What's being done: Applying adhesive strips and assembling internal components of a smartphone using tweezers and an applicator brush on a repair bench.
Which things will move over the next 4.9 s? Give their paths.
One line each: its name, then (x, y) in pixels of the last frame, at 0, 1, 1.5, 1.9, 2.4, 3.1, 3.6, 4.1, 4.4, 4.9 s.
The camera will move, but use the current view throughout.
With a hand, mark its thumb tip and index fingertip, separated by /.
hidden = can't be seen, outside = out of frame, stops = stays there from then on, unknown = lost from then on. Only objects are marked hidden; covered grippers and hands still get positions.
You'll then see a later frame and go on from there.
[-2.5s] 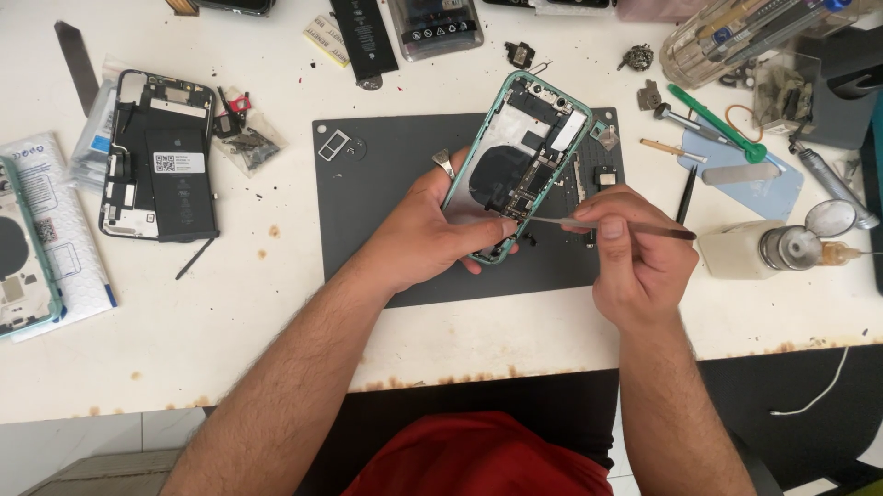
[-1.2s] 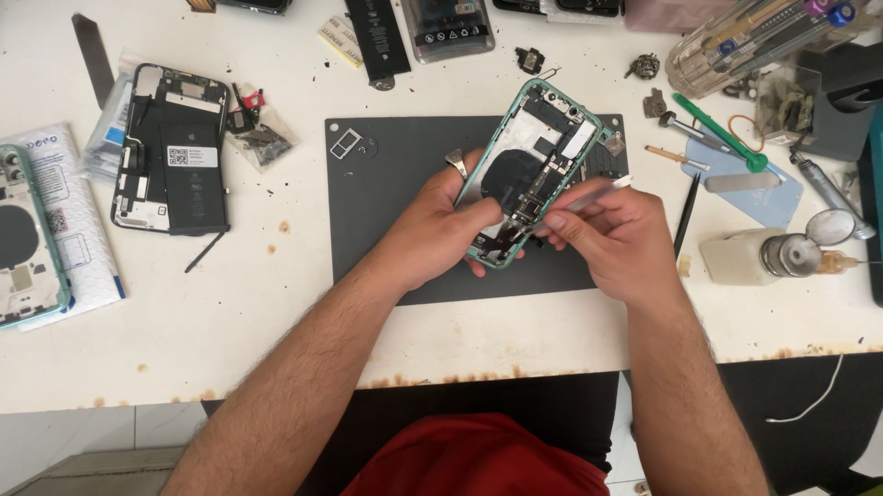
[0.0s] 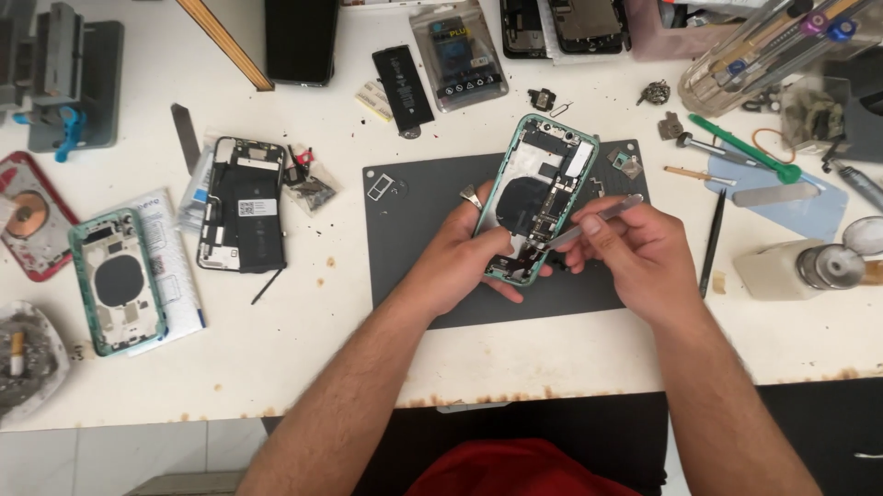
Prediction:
left hand: (514, 246)/(531, 186) (510, 234)/(533, 186) (514, 244)/(537, 198) (516, 243)/(537, 202) (513, 267)/(528, 197) (512, 261)/(525, 192) (504, 248)/(521, 181) (511, 242)/(524, 181) (511, 226)/(524, 178) (513, 236)/(520, 176)
right hand: (585, 220)/(575, 222) (579, 229)/(566, 235) (587, 225)/(571, 235) (578, 229)/(562, 243) (578, 229)/(563, 241) (582, 229)/(568, 237) (625, 210)/(607, 215) (598, 218)/(583, 222) (585, 221)/(571, 225) (582, 222)/(570, 224)

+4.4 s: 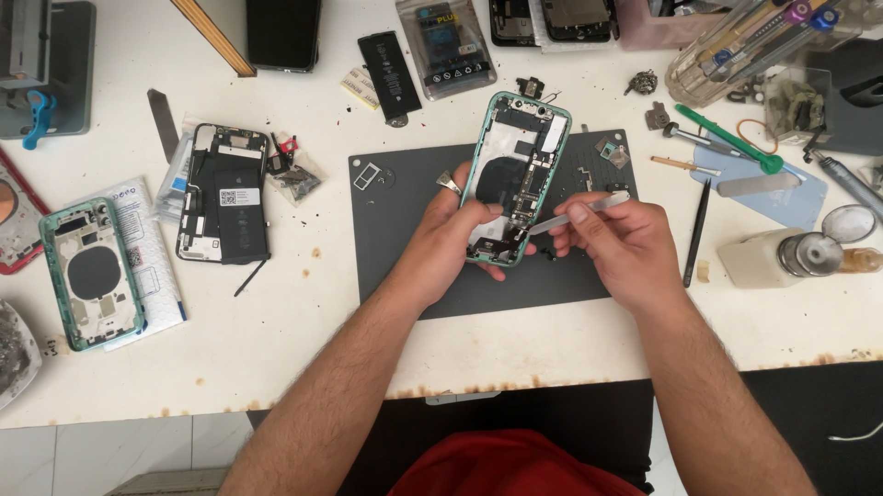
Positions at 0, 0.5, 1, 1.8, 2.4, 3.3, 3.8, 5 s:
open teal phone chassis with logic board: (515, 178) (511, 174) (506, 175) (483, 165) (484, 167) (485, 165) (485, 165) (503, 172)
silver tweezers: (577, 214) (575, 214) (648, 211) (596, 266) (588, 264) (582, 269) (596, 261) (595, 223)
left hand: (499, 213)/(512, 165) (502, 223)/(509, 163) (499, 223)/(505, 167) (498, 213)/(480, 152) (503, 217)/(483, 154) (504, 216)/(492, 160) (502, 215)/(484, 153) (490, 219)/(502, 165)
right hand: (573, 209)/(559, 213) (571, 210)/(559, 212) (676, 193)/(633, 202) (564, 243)/(561, 233) (561, 239)/(555, 230) (554, 236)/(545, 231) (562, 240)/(559, 230) (564, 219)/(552, 220)

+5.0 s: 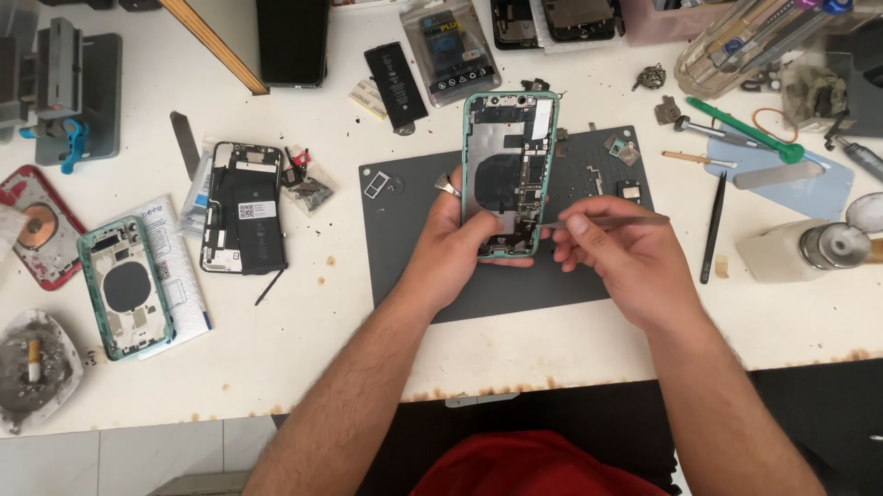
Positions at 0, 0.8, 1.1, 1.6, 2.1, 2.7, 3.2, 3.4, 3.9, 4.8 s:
open teal phone chassis with logic board: (508, 175) (511, 179) (509, 179) (512, 181) (508, 180) (513, 178) (514, 178) (501, 173) (489, 191) (484, 199)
silver tweezers: (603, 222) (586, 233) (587, 223) (585, 229) (580, 234) (585, 233) (587, 235) (615, 221) (568, 298) (542, 307)
left hand: (496, 223)/(507, 168) (480, 178)/(499, 154) (473, 177)/(507, 154) (469, 177)/(513, 163) (466, 175)/(516, 171) (468, 179)/(512, 166) (466, 180)/(517, 169) (444, 169)/(519, 172) (445, 175)/(503, 166) (429, 163)/(511, 167)
right hand: (571, 220)/(560, 221) (549, 237)/(544, 233) (570, 226)/(558, 224) (570, 230)/(560, 231) (562, 239)/(553, 234) (573, 234)/(560, 231) (573, 235)/(562, 236) (617, 218)/(604, 210) (543, 298)/(550, 288) (531, 303)/(530, 298)

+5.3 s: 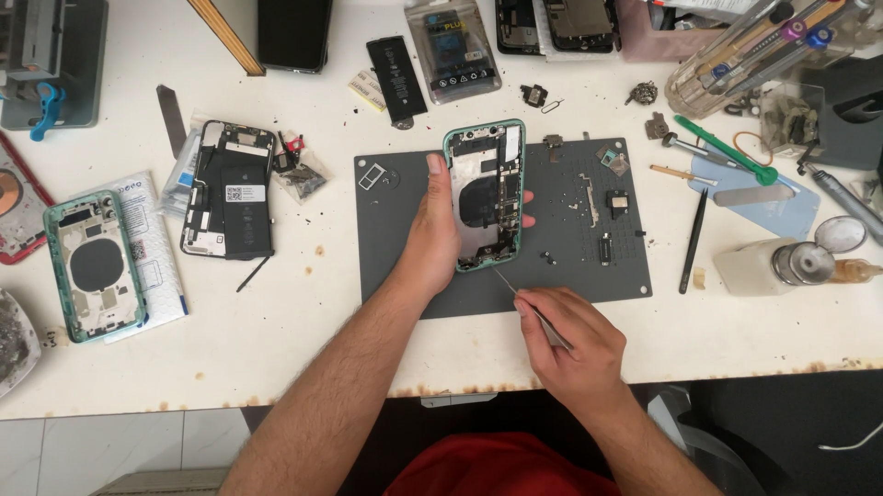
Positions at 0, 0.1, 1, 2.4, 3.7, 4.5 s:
silver tweezers: (534, 309) (532, 309) (539, 311) (531, 308) (529, 311) (554, 308)
left hand: (432, 157)/(507, 164) (432, 154)/(508, 162) (433, 157)/(509, 167) (433, 156)/(505, 162) (431, 156)/(506, 167) (517, 237)/(520, 195)

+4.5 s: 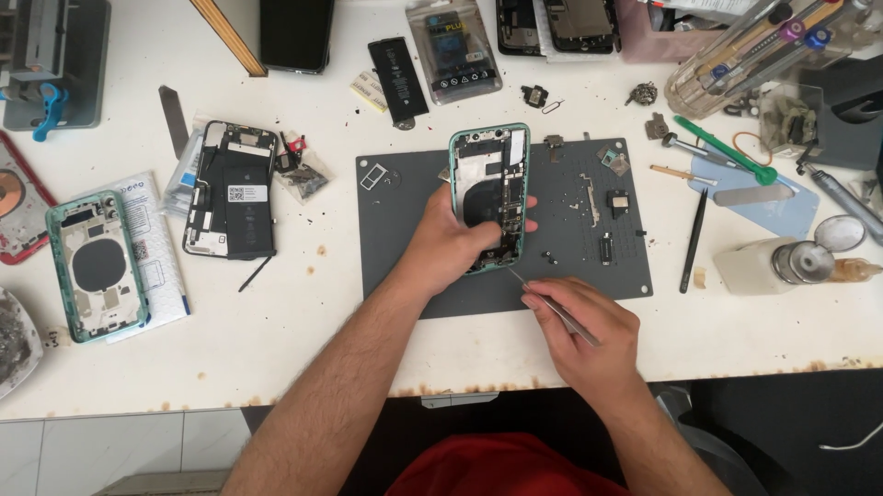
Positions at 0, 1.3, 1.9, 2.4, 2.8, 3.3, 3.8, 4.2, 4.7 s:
silver tweezers: (555, 307) (539, 312) (535, 313) (533, 318) (527, 322) (526, 324) (524, 323) (539, 314) (538, 313)
left hand: (518, 236)/(521, 195) (521, 236)/(510, 204) (519, 235)/(511, 201) (514, 237)/(506, 197) (519, 237)/(509, 195) (523, 235)/(508, 196) (521, 235)/(505, 195) (523, 235)/(505, 201) (520, 235)/(504, 202)
right hand: (530, 294)/(529, 289) (514, 297)/(505, 292) (512, 298)/(502, 294) (513, 301)/(501, 297) (510, 305)/(496, 296) (511, 303)/(492, 295) (512, 303)/(491, 297) (513, 297)/(504, 293) (512, 294)/(503, 291)

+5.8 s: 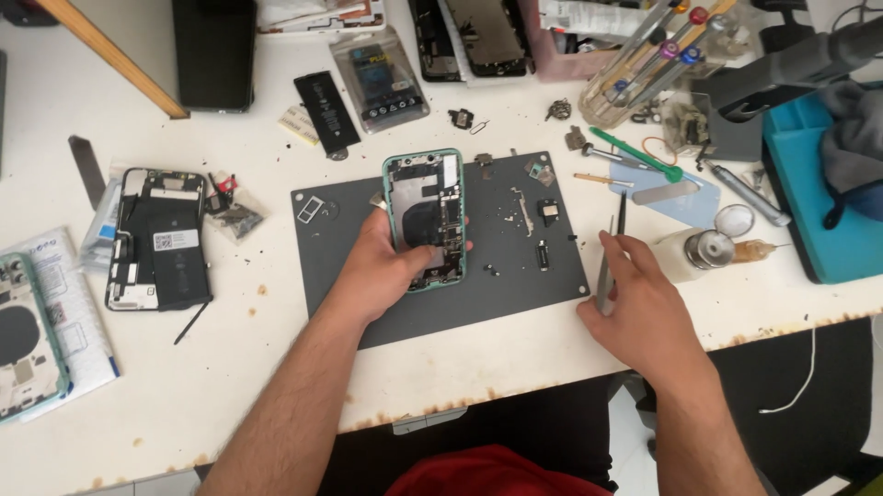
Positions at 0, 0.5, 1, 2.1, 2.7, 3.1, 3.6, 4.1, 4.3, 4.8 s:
silver tweezers: (604, 271) (593, 257) stops
flat rounded metal pry tool: (664, 193) (664, 193) (665, 195) (661, 195) (667, 197) (671, 204) (614, 245) (525, 309) (516, 300) (476, 321)
left hand: (453, 258)/(443, 209) (442, 251)/(429, 207) (442, 255)/(432, 209) (441, 256)/(433, 213) (435, 256)/(431, 213) (434, 254)/(430, 213) (432, 252)/(427, 211) (427, 249)/(418, 220) (431, 246)/(419, 218) (432, 241)/(423, 216)
right hand: (598, 305)/(607, 239) (771, 215)/(761, 186) (684, 199)/(660, 194) (671, 206)/(665, 198) (693, 205)/(683, 190) (678, 215)/(684, 199) (780, 139)/(785, 130) (493, 295)/(490, 282) (489, 293)/(484, 283) (460, 306)/(455, 298)

